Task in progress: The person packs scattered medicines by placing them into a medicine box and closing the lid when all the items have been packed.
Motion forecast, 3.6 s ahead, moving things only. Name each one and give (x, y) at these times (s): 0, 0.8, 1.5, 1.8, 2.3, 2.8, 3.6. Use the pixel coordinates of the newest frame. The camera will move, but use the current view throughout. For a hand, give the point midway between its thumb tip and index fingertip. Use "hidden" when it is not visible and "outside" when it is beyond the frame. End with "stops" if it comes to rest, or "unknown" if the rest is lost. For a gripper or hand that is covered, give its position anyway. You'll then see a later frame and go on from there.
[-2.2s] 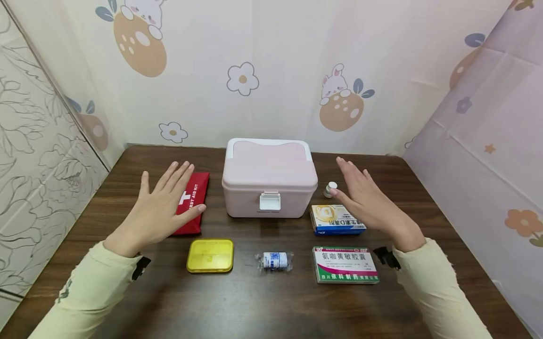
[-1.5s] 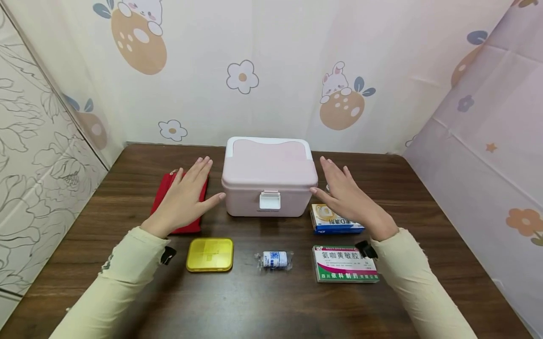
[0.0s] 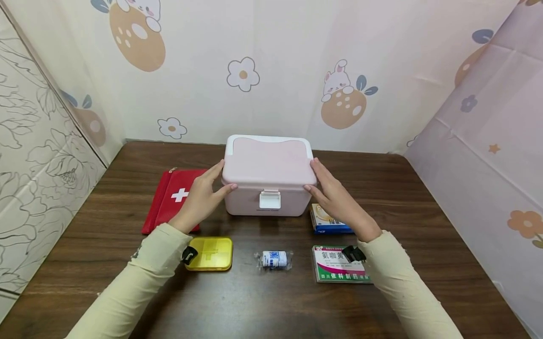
pink medicine box lid: (269, 160) (269, 157) (271, 151) (271, 148) (273, 142) (274, 137) (273, 126)
left hand: (237, 173) (238, 167) (237, 156) (237, 150) (238, 139) (234, 130) (231, 121)
right hand: (317, 173) (317, 167) (323, 161) (324, 156) (326, 147) (329, 137) (333, 123)

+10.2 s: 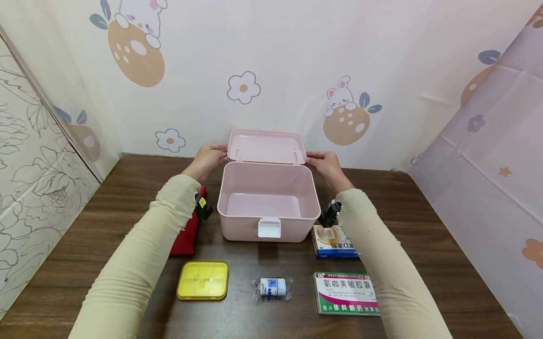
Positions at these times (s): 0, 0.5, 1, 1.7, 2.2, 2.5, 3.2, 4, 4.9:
red first aid pouch: (187, 226) (187, 226) (187, 226) (187, 226) (187, 226) (167, 229) (163, 231) (139, 223) hidden
left hand: (233, 150) (231, 150) (203, 156) (159, 199) (152, 229) (152, 232) (155, 228) (128, 214) unknown
right hand: (314, 156) (315, 158) (323, 160) (325, 170) (320, 176) (321, 177) unknown

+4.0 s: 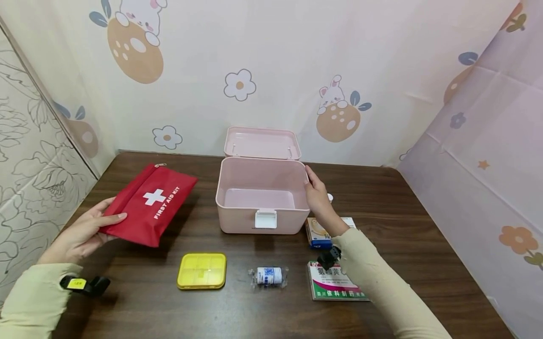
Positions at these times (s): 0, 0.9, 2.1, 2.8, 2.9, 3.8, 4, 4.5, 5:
red first aid pouch: (151, 203) hidden (221, 164) (242, 167) (243, 167) (262, 179) (263, 180) (265, 184) (267, 187)

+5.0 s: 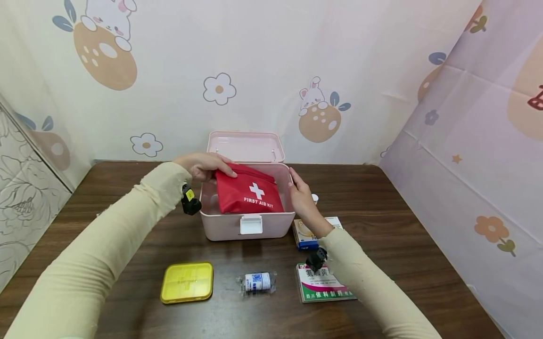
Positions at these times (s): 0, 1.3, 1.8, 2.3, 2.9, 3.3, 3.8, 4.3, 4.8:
red first aid pouch: (249, 191) (246, 199) (244, 202) stops
left hand: (246, 173) (234, 189) (231, 189) (233, 196) (233, 183) (234, 185) (199, 217) (199, 278) (195, 282)

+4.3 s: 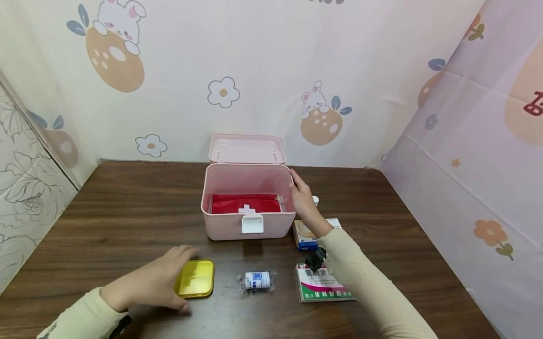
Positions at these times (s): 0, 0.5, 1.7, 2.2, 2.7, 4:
yellow pill case: (190, 280) (189, 279) (200, 251) (213, 220) (232, 184) (235, 191)
left hand: (203, 277) (198, 281) (204, 251) (218, 220) (238, 188) (242, 193)

